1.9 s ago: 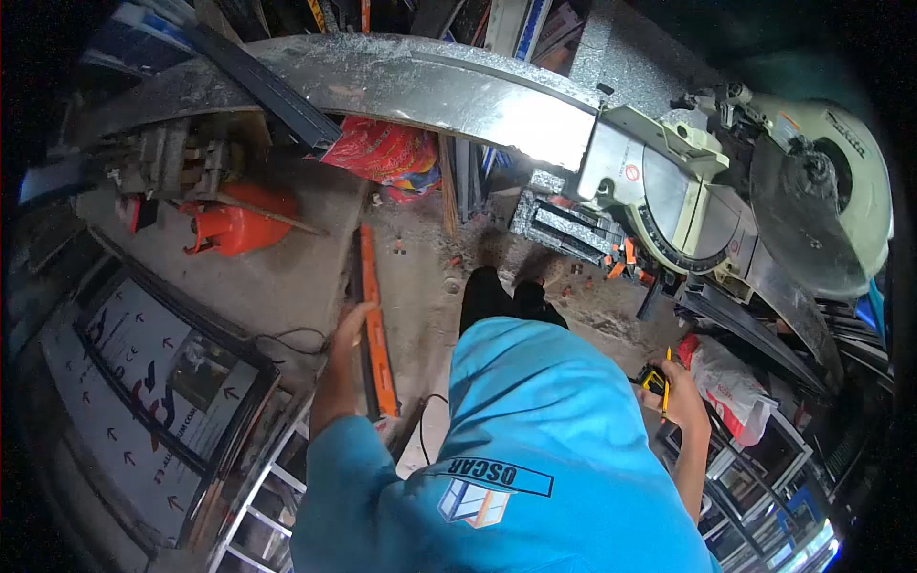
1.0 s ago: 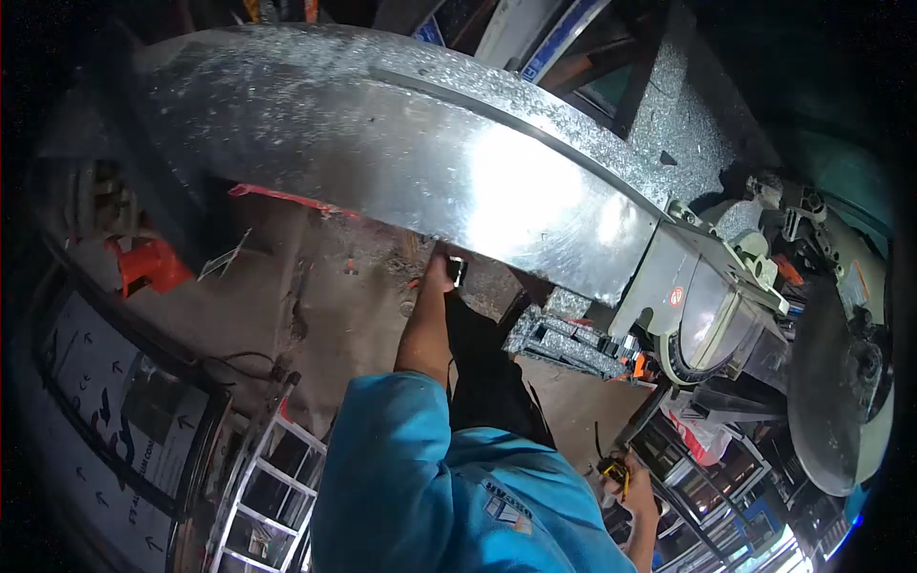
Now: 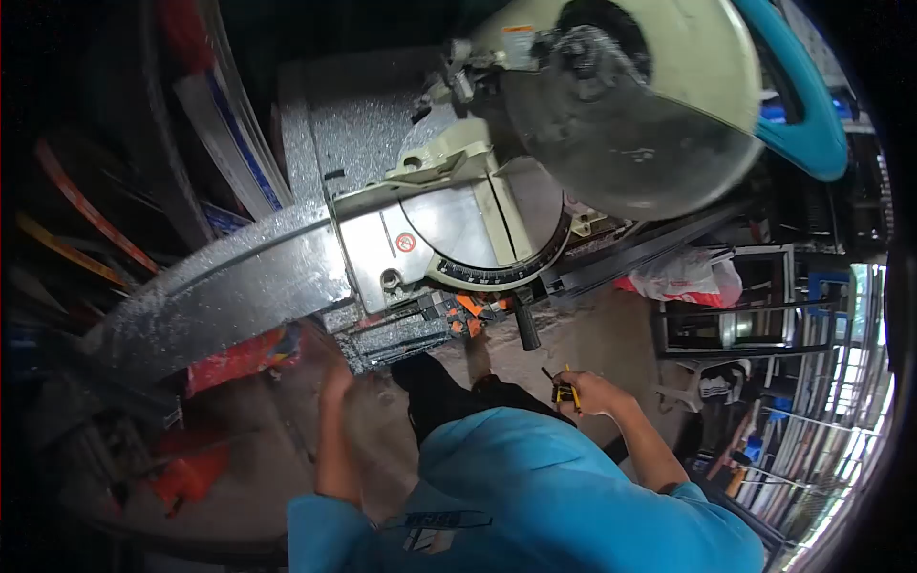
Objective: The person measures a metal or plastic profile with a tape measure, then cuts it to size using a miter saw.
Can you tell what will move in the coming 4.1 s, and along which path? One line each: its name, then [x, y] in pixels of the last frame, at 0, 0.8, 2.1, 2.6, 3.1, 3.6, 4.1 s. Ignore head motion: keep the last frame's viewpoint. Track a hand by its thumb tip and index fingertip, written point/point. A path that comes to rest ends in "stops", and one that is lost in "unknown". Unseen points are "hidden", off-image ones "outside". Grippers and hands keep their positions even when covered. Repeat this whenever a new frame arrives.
yellow and black tape measure: [565, 391] [660, 283] [687, 233] [713, 255] [689, 229] [681, 241] [703, 261]
yellow pencil: [576, 397] [679, 273] [705, 222] [728, 247] [707, 218] [698, 227] [720, 252]
long dark gray profile: [659, 246] [691, 234] [720, 204] [733, 217] [719, 194] [709, 203] [719, 213]
left hand: [350, 363]/[351, 362] [584, 278]/[575, 258] [594, 226]/[581, 203] [629, 261]/[627, 234] [603, 225]/[594, 199] [598, 255]/[598, 234] [652, 296]/[650, 273]
right hand: [559, 409]/[557, 384] [674, 266]/[664, 254] [706, 212]/[683, 209] [734, 235]/[707, 232] [707, 209]/[687, 207] [698, 221]/[676, 225] [718, 240]/[701, 240]

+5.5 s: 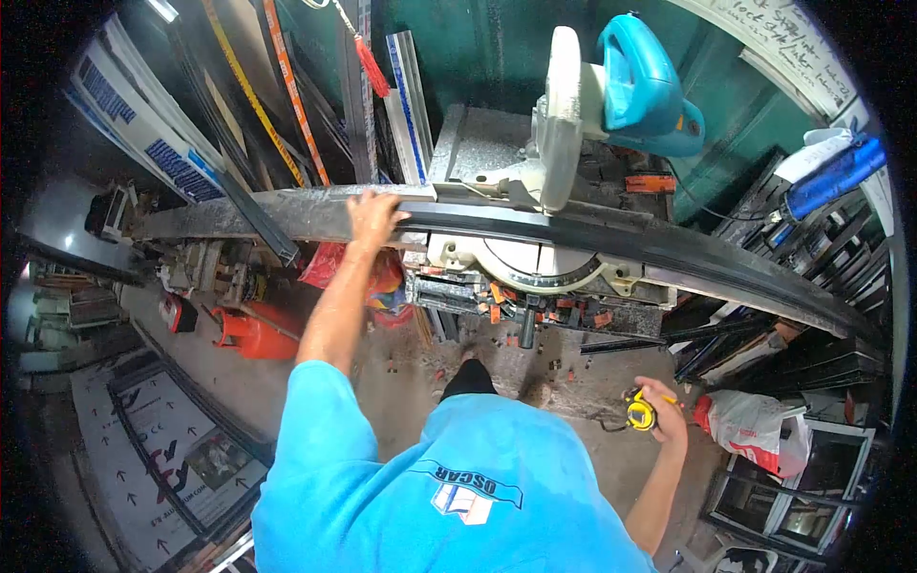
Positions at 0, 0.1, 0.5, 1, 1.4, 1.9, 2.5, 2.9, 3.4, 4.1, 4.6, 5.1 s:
yellow and black tape measure: [640, 414] [624, 411] [556, 373] [552, 379] [606, 399] [612, 329] [595, 263] [604, 237] [629, 229] [655, 234] [641, 228] [646, 231]
yellow pencil: [666, 398] [654, 395] [584, 350] [579, 357] [638, 381] [624, 338] [613, 270] hidden hidden hidden [649, 229] [609, 264]
long dark gray profile: [666, 251] [628, 239] [494, 205] [602, 227] stops
left hand: [407, 215]/[402, 200] [373, 215]/[369, 201] [337, 212]/[326, 192] [432, 226]/[397, 195] [605, 286]/[597, 247] [600, 320]/[595, 329] [352, 206]/[362, 212] [373, 204]/[373, 219] [431, 218]/[430, 199] [473, 246]/[471, 204] [598, 286]/[613, 242] [600, 289]/[612, 253]
right hand: [646, 387]/[637, 379] [628, 384]/[620, 379] [556, 347]/[551, 347] [551, 353]/[547, 352] [607, 374]/[599, 366] [595, 326]/[614, 310] [593, 278]/[594, 253] [599, 248]/[599, 217] [631, 242]/[632, 218] [650, 248]/[658, 225] [635, 233]/[646, 219] [583, 231]/[582, 218]

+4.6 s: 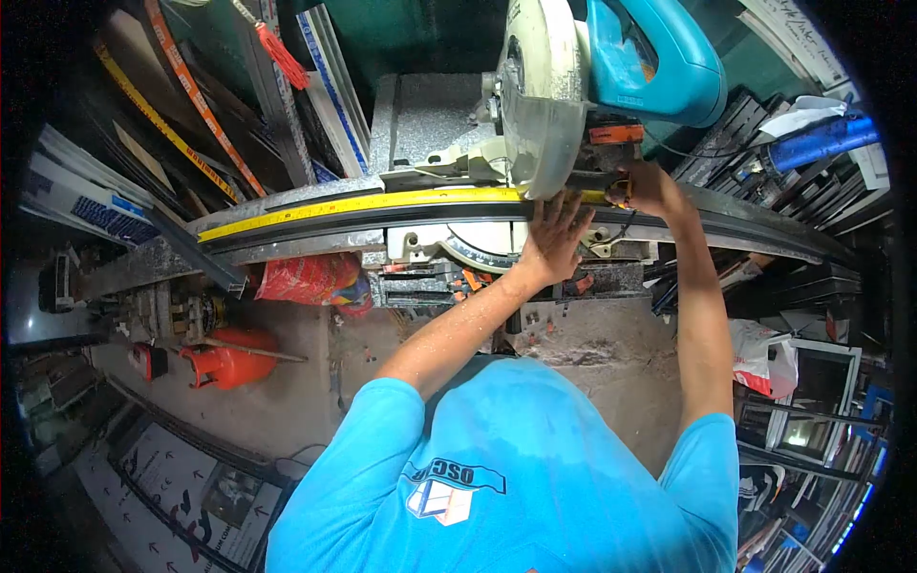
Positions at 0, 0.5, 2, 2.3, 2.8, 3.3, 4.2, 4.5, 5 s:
yellow and black tape measure: [619, 191] [625, 192] [625, 192] [625, 192] [625, 192] [615, 199] [609, 235] [607, 246] [517, 423]
yellow pencil: [628, 189] [596, 241] [517, 209] [518, 210] [520, 208] [626, 218] hidden hidden [526, 432]
left hand: [579, 256]/[592, 208] [582, 259]/[591, 220] [582, 255]/[588, 215] [581, 256]/[589, 218] [582, 252]/[590, 214] [579, 265]/[586, 234] [446, 355]/[434, 341] [469, 389]/[466, 371] [470, 435]/[488, 418]
right hand: [613, 196]/[622, 178] [564, 209]/[559, 192] [500, 204]/[504, 201] [500, 205]/[505, 202] [498, 201]/[503, 200] [610, 187]/[617, 169] [355, 275]/[355, 247] [553, 256]/[564, 233] [507, 439]/[519, 412]

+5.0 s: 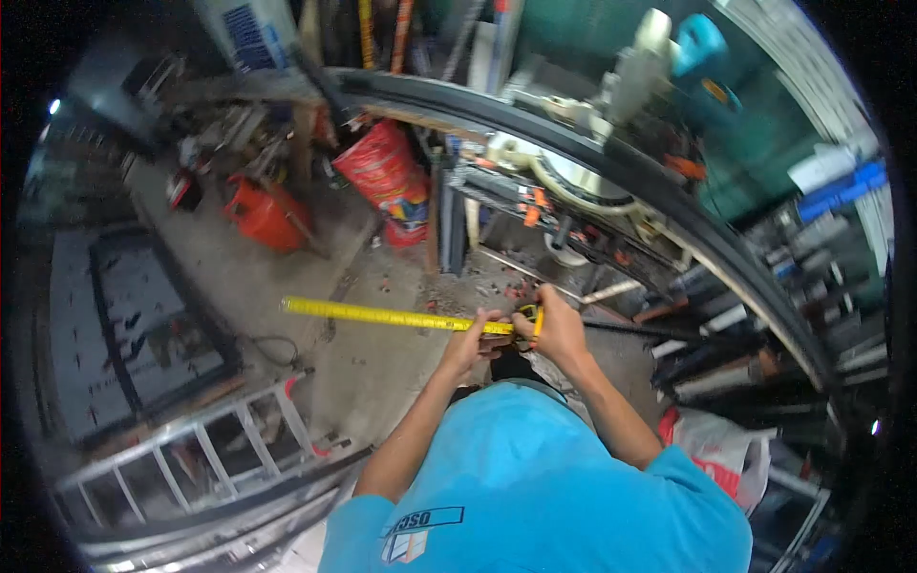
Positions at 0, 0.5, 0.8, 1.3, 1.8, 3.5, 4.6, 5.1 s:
yellow and black tape measure: [527, 324] [617, 274] [651, 272] [643, 268] stops
yellow pencil: [539, 321] [619, 281] [648, 269] [678, 236] hidden [718, 153] [700, 114] [702, 109]
long dark gray profile: [623, 169] [623, 169] [623, 169] [634, 179] [631, 176] [637, 167] [602, 149] [602, 150]
miter saw with teal handle: [659, 60] [659, 60] [659, 60] [659, 60] [659, 60] [659, 60] [638, 99] [637, 99]
left hand: [481, 307]/[500, 312] [445, 317]/[438, 314] [482, 197]/[479, 177] [493, 121]/[497, 90] [507, 120]/[505, 95] [515, 120]/[513, 97] [524, 127]/[519, 111] [525, 128]/[520, 112]
right hand: [519, 316]/[540, 298] [611, 271]/[631, 259] [642, 263]/[664, 253] [670, 213]/[679, 221] [690, 196]/[689, 205] [728, 149]/[718, 139] [677, 83]/[691, 97] [677, 79]/[692, 94]

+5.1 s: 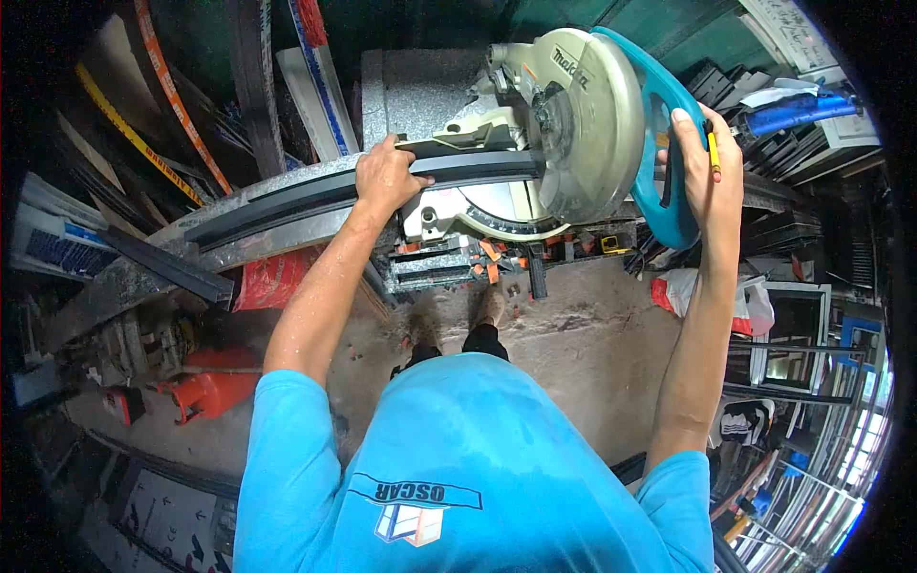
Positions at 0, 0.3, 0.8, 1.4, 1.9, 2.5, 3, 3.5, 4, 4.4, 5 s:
yellow pencil: [714, 152] [718, 142] [718, 143] [711, 152] [708, 164] [707, 175] [711, 181] [741, 195] [753, 142] [734, 183] [731, 190]
miter saw with teal handle: [605, 129] [609, 123] [609, 124] [603, 126] [605, 133] [605, 133] [606, 121] [604, 118] [607, 104] [606, 120] [607, 125]
left hand: [429, 182]/[410, 163] [430, 182]/[412, 164] [433, 183]/[415, 162] [436, 182]/[417, 160] [434, 182]/[416, 157] [432, 176]/[427, 149] [425, 176]/[435, 155] stops
right hand: [678, 109]/[681, 108] [679, 100]/[681, 99] [679, 101]/[682, 98] [676, 111]/[682, 108] [676, 120]/[683, 115] [679, 128]/[685, 118] [682, 126]/[690, 115] [709, 118]/[684, 115] [712, 80]/[676, 114] [708, 116]/[673, 140] [707, 123]/[671, 148]

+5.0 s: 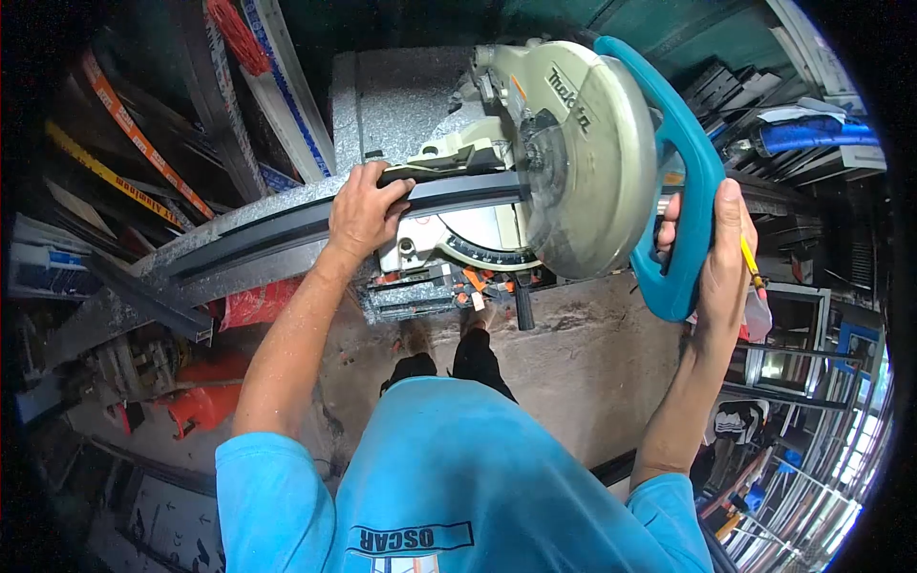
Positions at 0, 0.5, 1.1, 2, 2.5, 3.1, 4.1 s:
yellow pencil: [751, 264] [720, 257] [674, 268] [660, 283] [652, 286] [674, 264] [598, 181]
long dark gray profile: [516, 188] [516, 188] [516, 188] [516, 188] [516, 188] [516, 188] [724, 208]
miter saw with teal handle: [609, 158] [631, 188] [641, 204] [642, 219] [635, 217] [657, 223] [694, 107]
right hand: [736, 179]/[686, 199] [718, 196]/[683, 199] [693, 228]/[661, 223] [687, 247]/[654, 240] [676, 250]/[650, 241] [699, 235]/[669, 234] [592, 186]/[600, 167]

